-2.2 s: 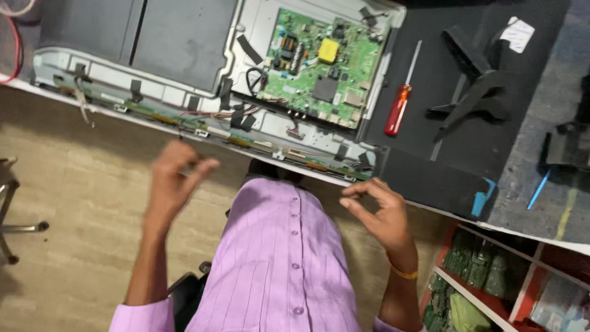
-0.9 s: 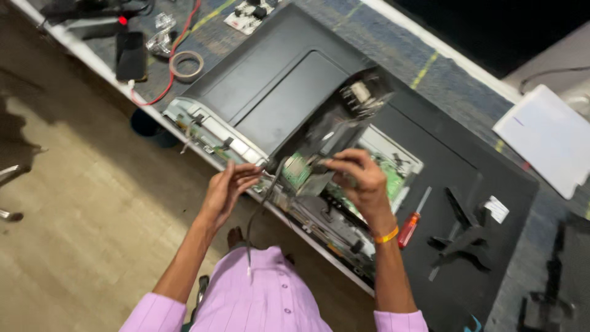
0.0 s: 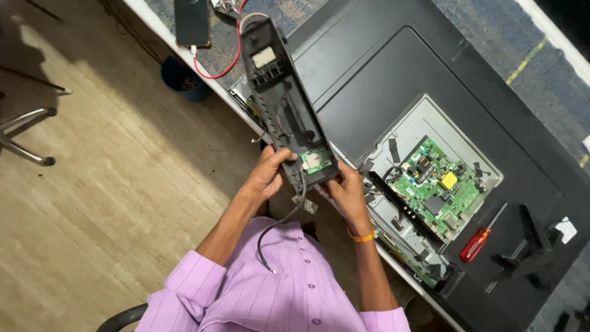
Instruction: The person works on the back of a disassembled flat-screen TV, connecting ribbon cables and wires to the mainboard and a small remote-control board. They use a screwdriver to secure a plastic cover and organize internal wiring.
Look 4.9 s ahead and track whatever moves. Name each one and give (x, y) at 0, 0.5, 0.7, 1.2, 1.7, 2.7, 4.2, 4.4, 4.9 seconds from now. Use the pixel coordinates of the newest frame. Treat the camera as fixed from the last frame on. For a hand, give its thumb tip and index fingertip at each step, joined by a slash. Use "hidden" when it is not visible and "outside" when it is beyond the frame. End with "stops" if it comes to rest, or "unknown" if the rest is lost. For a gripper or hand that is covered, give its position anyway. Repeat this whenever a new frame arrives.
black plastic cover with speaker and small green board: (288, 109) (286, 108) (293, 119) (293, 125) (295, 125) (296, 128) stops
thin red and black wire: hidden (339, 179) (347, 184) (350, 187) (353, 188) stops
left hand: (293, 154)/(299, 145) (293, 157)/(296, 143) (306, 165)/(307, 150) (305, 167)/(305, 156) (310, 163)/(306, 150) (310, 165)/(295, 146) (307, 162)/(296, 157) (302, 169)/(282, 155) (304, 172)/(303, 172)
right hand: (328, 176)/(322, 164) (347, 206)/(347, 198) (337, 204)/(338, 196) (346, 207)/(349, 202) (327, 198)/(331, 189) (324, 192)/(329, 196) (323, 189)/(327, 190) (323, 189)/(327, 190) (318, 192)/(325, 196)

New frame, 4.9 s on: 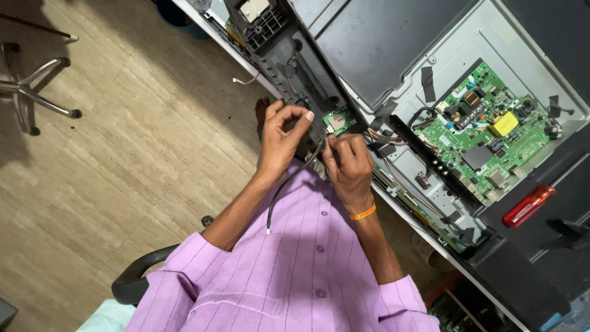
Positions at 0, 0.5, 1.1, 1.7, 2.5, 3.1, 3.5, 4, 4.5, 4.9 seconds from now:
black plastic cover with speaker and small green board: (297, 61) (298, 61) (296, 63) (294, 65) (293, 63) (293, 64) (293, 60) (288, 61) (295, 34) (254, 41)
thin red and black wire: (373, 136) (374, 134) (381, 139) (381, 139) (380, 139) (380, 138) (384, 135) (370, 127) (356, 119) (344, 113)
left hand: (309, 116)/(309, 116) (306, 114)/(308, 118) (318, 115)/(297, 88) (324, 118)/(309, 96) (327, 114)/(305, 93) (330, 112)/(307, 108) (313, 105)/(295, 86) (288, 87)/(274, 75) (274, 59)/(301, 48) (229, 55)/(262, 39)
right hand: (325, 140)/(333, 145) (323, 139)/(328, 134) (336, 137)/(341, 137) (335, 138)/(339, 137) (333, 137)/(338, 137) (333, 138)/(337, 132) (337, 137)/(343, 130) (325, 95)/(343, 74) (342, 81)/(330, 81) (383, 90)/(370, 80)

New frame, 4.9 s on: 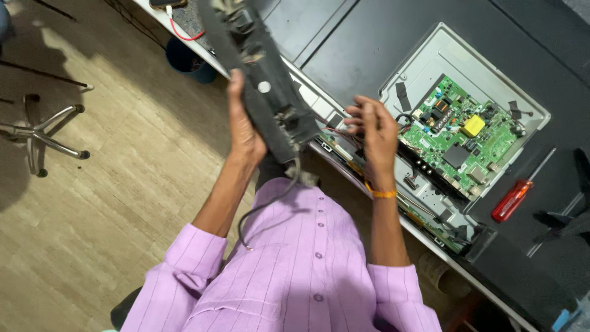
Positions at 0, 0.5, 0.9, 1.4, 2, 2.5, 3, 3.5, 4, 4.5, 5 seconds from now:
black plastic cover with speaker and small green board: (254, 69) (224, 87) (225, 82) (285, 74) (314, 85) (313, 87) (314, 88) (314, 88) (314, 89) (320, 90) (308, 99)
thin red and black wire: (334, 128) (314, 138) (308, 130) (335, 136) (376, 145) (375, 144) (375, 143) (375, 143) (375, 144) (372, 142) (368, 144)
left hand: (233, 79)/(259, 69) (198, 105)/(225, 88) (201, 104)/(222, 87) (267, 94)/(292, 88) (280, 100)/(304, 100) (279, 102)/(304, 104) (282, 104)/(305, 109) (281, 103)/(307, 107) (282, 103)/(306, 108) (314, 116)/(311, 96) (308, 129)/(271, 91)
right hand: (365, 105)/(353, 100) (322, 149)/(317, 139) (309, 146)/(308, 138) (328, 140)/(331, 129) (323, 141)/(328, 132) (318, 142)/(323, 127) (315, 142)/(320, 135) (315, 141)/(326, 129) (317, 139)/(321, 134) (322, 138)/(325, 133) (316, 136)/(319, 135)

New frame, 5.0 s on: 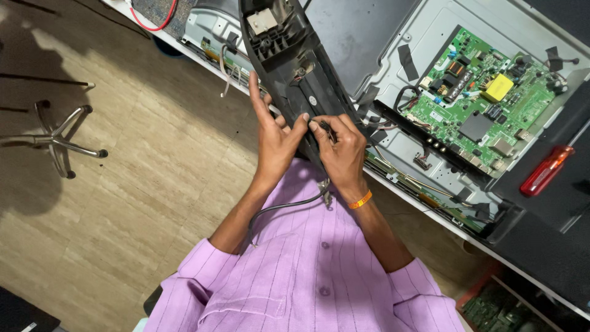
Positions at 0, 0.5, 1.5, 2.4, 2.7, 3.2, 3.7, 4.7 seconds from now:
black plastic cover with speaker and small green board: (298, 81) (294, 85) (301, 83) (300, 84) (302, 83) (315, 79) (324, 76) (332, 74)
left hand: (302, 116)/(255, 78) (305, 132)/(305, 120) (306, 127)/(307, 120) (308, 135)/(304, 127) (308, 136)/(304, 125) (312, 133)/(310, 121) (317, 131)/(314, 119) (321, 132)/(318, 118)
right hand: (313, 122)/(316, 120) (313, 125)/(315, 126) (325, 134)/(326, 123) (321, 139)/(322, 125) (319, 139)/(321, 126) (324, 137)/(326, 125) (329, 135)/(331, 124) (331, 136)/(333, 124)

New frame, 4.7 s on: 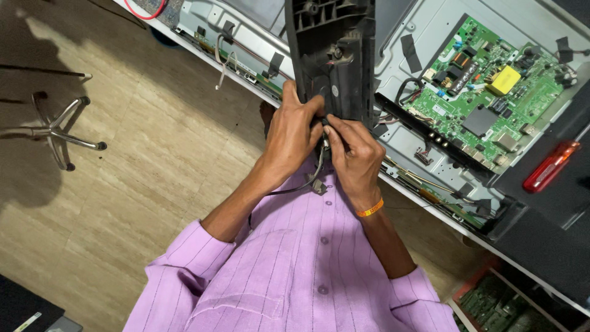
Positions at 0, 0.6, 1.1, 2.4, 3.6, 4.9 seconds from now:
black plastic cover with speaker and small green board: (332, 65) (311, 71) (301, 79) (267, 104) (260, 115) (261, 108)
thin red and black wire: (382, 121) (379, 119) (374, 120) (321, 123) stops
short white cable with connector: (222, 67) (222, 67) (222, 67) hidden (223, 67) (240, 45)
left hand: (320, 124)/(317, 110) (319, 128)/(312, 111) (311, 134)/(312, 116) (228, 133)/(184, 111) (193, 71)/(231, 62) (212, 72)/(232, 62)
right hand: (330, 128)/(332, 116) (327, 127)/(331, 115) (323, 128)/(327, 120) (305, 96)/(308, 86) (224, 73)/(222, 62) (233, 31)/(236, 22)

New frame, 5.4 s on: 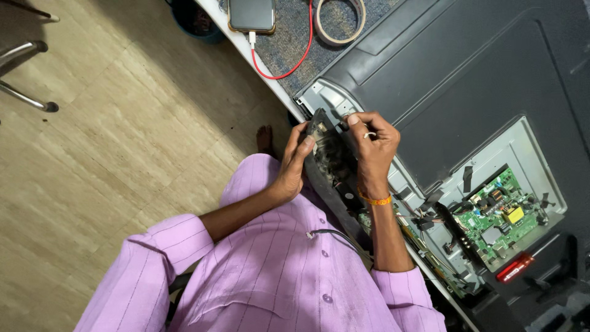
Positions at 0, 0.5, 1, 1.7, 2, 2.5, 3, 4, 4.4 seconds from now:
black plastic cover with speaker and small green board: (337, 181) (339, 183) (332, 185) (325, 187) stops
short white cable with connector: (369, 135) (352, 143) (333, 146) (331, 154) stops
left hand: (308, 139)/(315, 124) (312, 142)/(313, 117) (312, 141)/(317, 121) (312, 151)/(319, 128) (312, 153)/(318, 129) (319, 155)/(323, 130) (322, 157)/(325, 130) (317, 159)/(324, 132) (317, 158)/(324, 131)
right hand: (353, 117)/(348, 118) (344, 127)/(345, 118) (324, 138)/(330, 132) (326, 149)/(332, 143) (325, 150)/(333, 143) (322, 147)/(337, 140) (326, 148)/(338, 145) stops

